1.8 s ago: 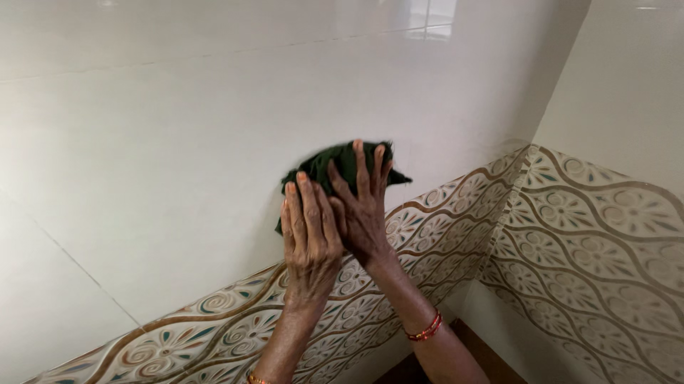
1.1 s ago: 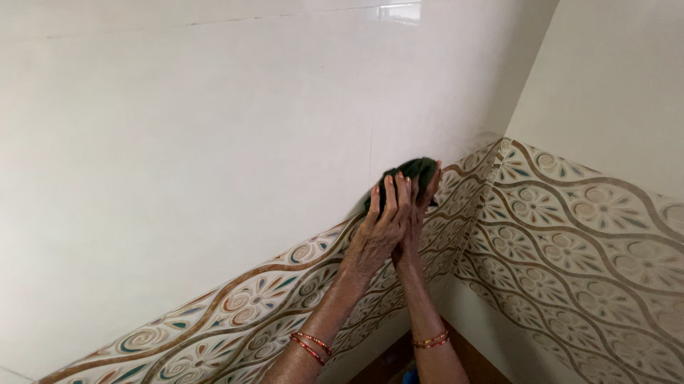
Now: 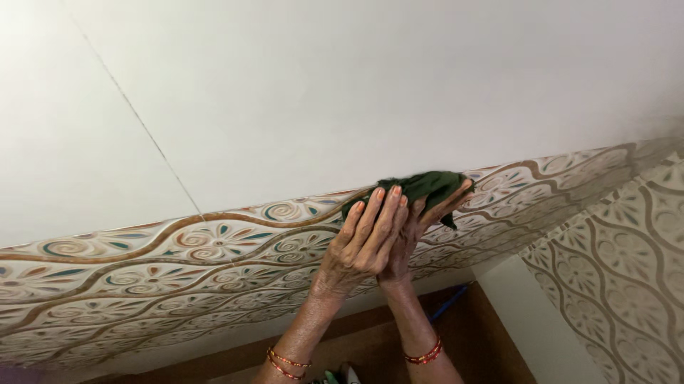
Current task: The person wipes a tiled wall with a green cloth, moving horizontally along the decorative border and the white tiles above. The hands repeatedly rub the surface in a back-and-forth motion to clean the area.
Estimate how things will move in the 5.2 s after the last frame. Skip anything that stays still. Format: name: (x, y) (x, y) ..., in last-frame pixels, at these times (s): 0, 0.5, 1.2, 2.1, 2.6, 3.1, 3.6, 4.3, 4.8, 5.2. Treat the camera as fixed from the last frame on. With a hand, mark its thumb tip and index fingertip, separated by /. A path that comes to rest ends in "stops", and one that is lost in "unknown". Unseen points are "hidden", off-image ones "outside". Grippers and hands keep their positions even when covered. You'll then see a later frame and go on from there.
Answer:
dark green cloth: (415, 192) (337, 251) (254, 233) (356, 217) (413, 140) (435, 184) (464, 49) (404, 227) (461, 188) (440, 231)
left hand: (389, 223)/(400, 200) (322, 272)/(325, 258) (223, 265)/(195, 270) (341, 250)/(335, 226) (380, 186)/(383, 153) (406, 221)/(427, 192) (425, 122)/(427, 73) (380, 254)/(392, 236) (431, 228)/(451, 203) (420, 263)/(439, 239)
right hand: (382, 213)/(430, 194) (336, 271)/(345, 251) (210, 270)/(228, 227) (335, 234)/(363, 205) (375, 167)/(420, 116) (404, 203)/(460, 173) (420, 82)/(463, 7) (378, 238)/(418, 216) (432, 215)/(476, 177) (423, 244)/(460, 225)

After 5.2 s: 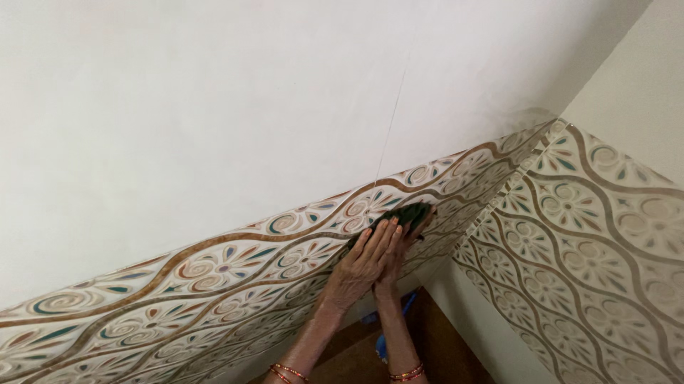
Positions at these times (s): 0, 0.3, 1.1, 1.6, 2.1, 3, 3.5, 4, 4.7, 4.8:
dark green cloth: (398, 221) (344, 258) (360, 229) (334, 268) (261, 268) (196, 217) (277, 196) (251, 140) (321, 165) (313, 146)
left hand: (384, 253)/(398, 227) (331, 286)/(341, 266) (353, 262)/(358, 238) (321, 297)/(331, 273) (248, 296)/(252, 280) (181, 253)/(154, 244) (255, 237)/(252, 214) (240, 183)/(215, 163) (296, 202)/(296, 177) (294, 190)/(293, 164)
right hand: (384, 235)/(413, 214) (334, 266)/(363, 244) (354, 249)/(385, 221) (316, 286)/(334, 267) (238, 289)/(269, 258) (164, 252)/(162, 216) (249, 217)/(278, 180) (222, 166)/(224, 122) (298, 183)/(318, 144) (294, 169)/(311, 127)

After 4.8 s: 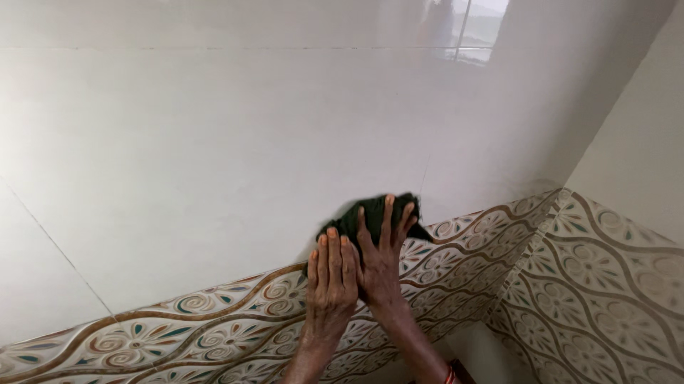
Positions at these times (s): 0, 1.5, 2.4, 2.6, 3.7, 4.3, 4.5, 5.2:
dark green cloth: (361, 224) (413, 346) (385, 348) (384, 371) outside outside outside outside
left hand: (345, 263)/(345, 240) (396, 380)/(404, 351) (367, 379)/(377, 355) outside/(379, 374) outside outside outside outside
right hand: (347, 242)/(360, 208) (392, 379)/(405, 363) (369, 368)/(392, 350) outside/(388, 380) outside outside outside outside

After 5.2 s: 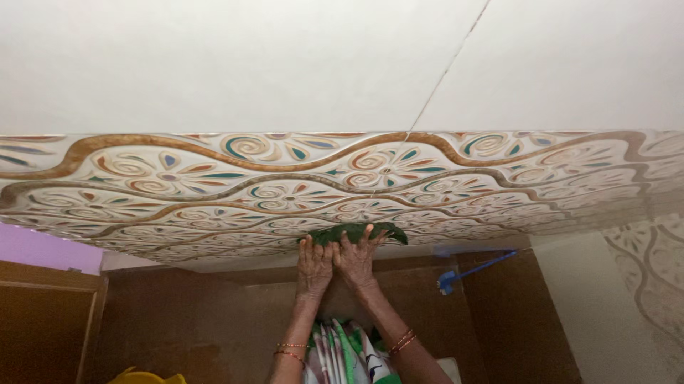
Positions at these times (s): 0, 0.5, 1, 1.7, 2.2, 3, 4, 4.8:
dark green cloth: (351, 234) (356, 218) (406, 130) (474, 115) (492, 177) (588, 85) outside (456, 214)
left hand: (327, 252)/(328, 240) (338, 243)/(331, 227) (369, 171)/(354, 145) (413, 162)/(408, 135) (445, 213)/(450, 190) (499, 141)/(507, 102) (567, 92)/(584, 37) (428, 233)/(428, 215)
right hand: (334, 242)/(343, 227) (340, 232)/(344, 215) (370, 153)/(393, 114) (429, 142)/(460, 96) (477, 191)/(522, 164) (550, 116)/(612, 55) (639, 46)/outside (449, 222)/(482, 200)

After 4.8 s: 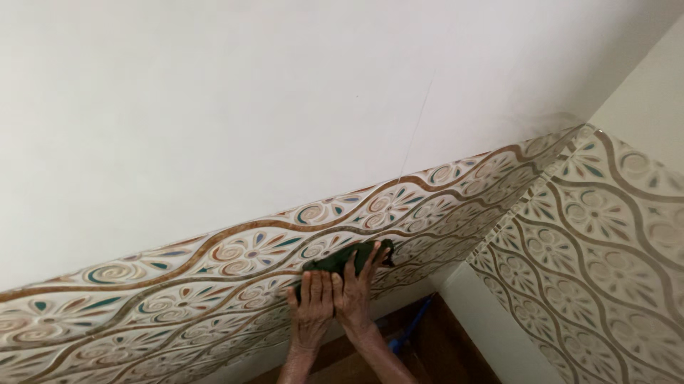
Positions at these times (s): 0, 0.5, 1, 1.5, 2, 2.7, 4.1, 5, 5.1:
dark green cloth: (344, 261) (390, 221) (322, 290) (340, 242) (323, 288) (341, 253) (342, 272) (269, 328) (257, 331)
left hand: (331, 285)/(326, 268) (372, 250)/(377, 228) (308, 314)/(311, 294) (325, 268)/(324, 250) (312, 310)/(319, 289) (324, 281)/(323, 258) (330, 292)/(345, 270) (262, 341)/(286, 323) (251, 348)/(273, 327)
right hand: (337, 270)/(354, 244) (382, 237)/(411, 206) (318, 296)/(337, 276) (335, 255)/(354, 229) (312, 297)/(337, 276) (327, 264)/(349, 242) (331, 280)/(350, 265) (262, 345)/(282, 331) (244, 347)/(261, 329)

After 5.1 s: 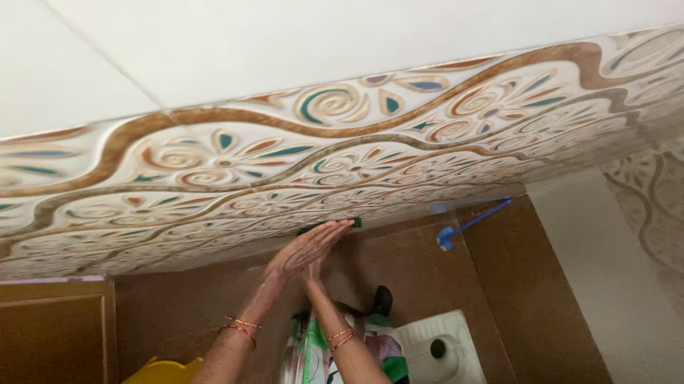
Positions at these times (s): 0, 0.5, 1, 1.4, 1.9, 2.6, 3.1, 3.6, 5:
dark green cloth: (331, 225) (341, 194) (365, 164) (398, 88) (393, 163) (429, 3) (405, 46) (536, 11) (424, 181)
left hand: (326, 241)/(352, 227) (321, 220)/(334, 197) (339, 195)/(344, 170) (370, 137)/(355, 99) (368, 195)/(369, 167) (377, 74)/(364, 17) (378, 96)/(348, 50) (462, 75)/(487, 17) (407, 201)/(417, 181)
right hand: (314, 234)/(333, 222) (334, 202)/(373, 184) (353, 179)/(364, 154) (363, 122)/(374, 77) (381, 178)/(404, 151) (399, 50)/outside (376, 80)/(388, 22) (516, 50)/outside (419, 194)/(444, 174)

